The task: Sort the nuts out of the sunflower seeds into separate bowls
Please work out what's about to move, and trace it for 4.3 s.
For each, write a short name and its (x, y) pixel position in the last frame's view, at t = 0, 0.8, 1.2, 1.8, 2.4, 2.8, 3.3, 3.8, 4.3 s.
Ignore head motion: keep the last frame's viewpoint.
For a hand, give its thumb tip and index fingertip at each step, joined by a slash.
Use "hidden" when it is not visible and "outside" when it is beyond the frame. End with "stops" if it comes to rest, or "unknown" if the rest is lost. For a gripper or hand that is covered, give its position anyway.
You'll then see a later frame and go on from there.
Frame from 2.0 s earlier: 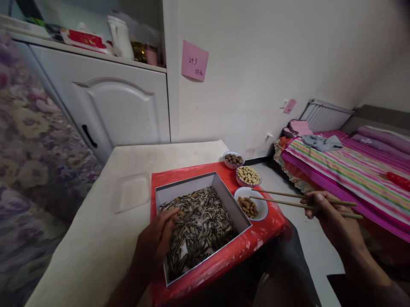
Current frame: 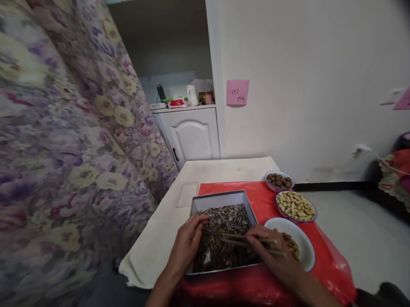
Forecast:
pair of wooden chopsticks: (251, 243) (255, 267) (185, 230) (190, 225) (192, 241) (196, 252) (198, 250) (202, 228) (198, 228)
left hand: (204, 224)/(211, 220) (247, 252)/(251, 251) (199, 223)/(202, 214) (197, 222)/(199, 219) (198, 239)/(201, 234) (203, 252)/(207, 246) (207, 247)/(210, 246) (213, 226)/(212, 230) (206, 221)/(203, 223)
right hand: (250, 238)/(247, 247) (253, 272)/(246, 255) (251, 266)/(242, 266) (250, 264)/(240, 267) (250, 268)/(240, 270) (251, 267)/(241, 269) (250, 267)/(240, 268) (251, 267)/(241, 269) (251, 267)/(242, 271)

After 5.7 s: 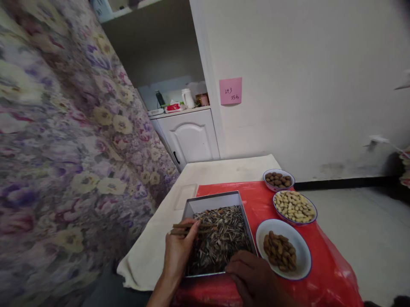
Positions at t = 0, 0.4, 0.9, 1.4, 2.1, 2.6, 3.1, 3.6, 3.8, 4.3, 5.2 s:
pair of wooden chopsticks: (193, 229) (189, 230) (198, 233) (206, 235) (181, 245) (181, 243) (183, 242) (178, 243) (180, 243) (182, 244) (185, 239)
brown almond: (214, 229) (215, 226) (253, 221) hidden hidden hidden hidden hidden hidden hidden hidden
left hand: (200, 221)/(200, 226) (196, 224)/(196, 226) (208, 222)/(207, 226) (217, 225)/(218, 225) (187, 235)/(187, 240) (188, 233)/(189, 239) (190, 233)/(189, 242) (186, 232)/(185, 241) (189, 234)/(188, 242) (190, 236)/(190, 240) (193, 232)/(191, 239)
right hand: (236, 274)/(226, 277) (236, 274)/(225, 277) (235, 279)/(226, 284) (235, 288)/(228, 291) (237, 284)/(225, 287) stops

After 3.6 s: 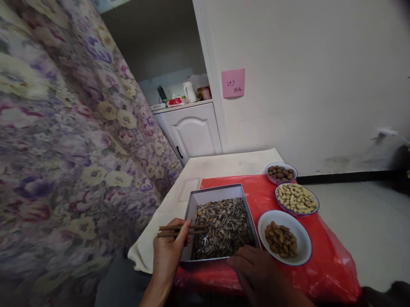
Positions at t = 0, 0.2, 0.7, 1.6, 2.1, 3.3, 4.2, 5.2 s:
pair of wooden chopsticks: (183, 230) (185, 231) (187, 231) (190, 228) (185, 229) (185, 217) (182, 233) (181, 238)
left hand: (190, 221)/(189, 229) (193, 223)/(193, 230) (194, 224)/(194, 229) (197, 221)/(195, 228) (193, 222)/(192, 228) (199, 211)/(196, 215) (193, 225)/(191, 234) (192, 228)/(189, 241)

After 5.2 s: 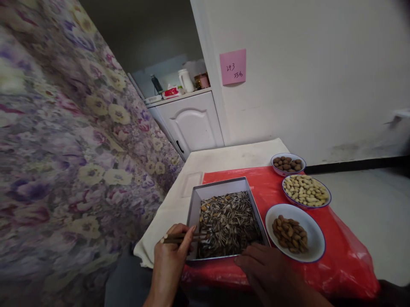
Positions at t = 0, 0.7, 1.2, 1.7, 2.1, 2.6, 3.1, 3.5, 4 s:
pair of wooden chopsticks: (183, 237) (184, 239) (181, 239) (225, 223) (225, 222) (184, 221) (184, 224) stops
brown almond: hidden hidden (210, 228) (286, 212) (283, 212) hidden hidden hidden hidden
left hand: (194, 227)/(192, 239) (198, 228)/(196, 239) (192, 229)/(191, 237) (243, 212)/(244, 220) (241, 212)/(242, 216) (193, 213)/(192, 218) (194, 216)/(194, 221) (197, 217)/(197, 223) (198, 216)/(198, 222)

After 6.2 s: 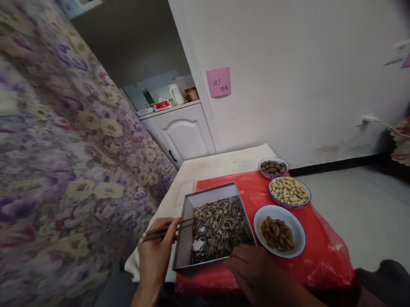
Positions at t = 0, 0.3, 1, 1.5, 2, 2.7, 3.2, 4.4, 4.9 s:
pair of wooden chopsticks: (168, 229) (177, 229) (187, 217) (189, 220) (199, 237) (184, 246) (178, 237) (183, 231) (182, 226)
left hand: (178, 221)/(177, 224) (186, 221)/(185, 227) (195, 212)/(195, 218) (198, 212)/(200, 218) (209, 230)/(209, 239) (197, 238)/(197, 247) (192, 227)/(192, 231) (193, 224)/(193, 229) (194, 218)/(193, 222)

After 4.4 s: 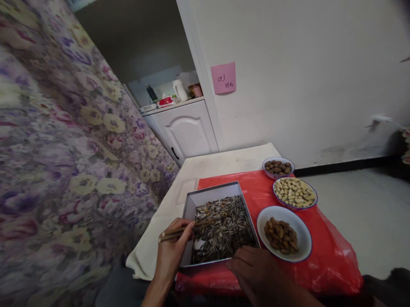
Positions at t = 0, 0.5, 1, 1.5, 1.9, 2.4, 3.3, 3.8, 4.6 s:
pair of wooden chopsticks: (184, 229) (184, 224) (188, 224) (190, 223) (182, 232) (221, 238) (188, 228) (185, 230) (188, 228)
brown almond: hidden hidden hidden (209, 220) (211, 219) (277, 221) hidden hidden hidden
left hand: (194, 223)/(195, 228) (196, 216)/(195, 221) (198, 217)/(199, 220) (199, 217)/(198, 223) (191, 224)/(190, 230) (235, 229)/(237, 229) (197, 220)/(198, 225) (195, 221)/(196, 225) (198, 221)/(199, 225)

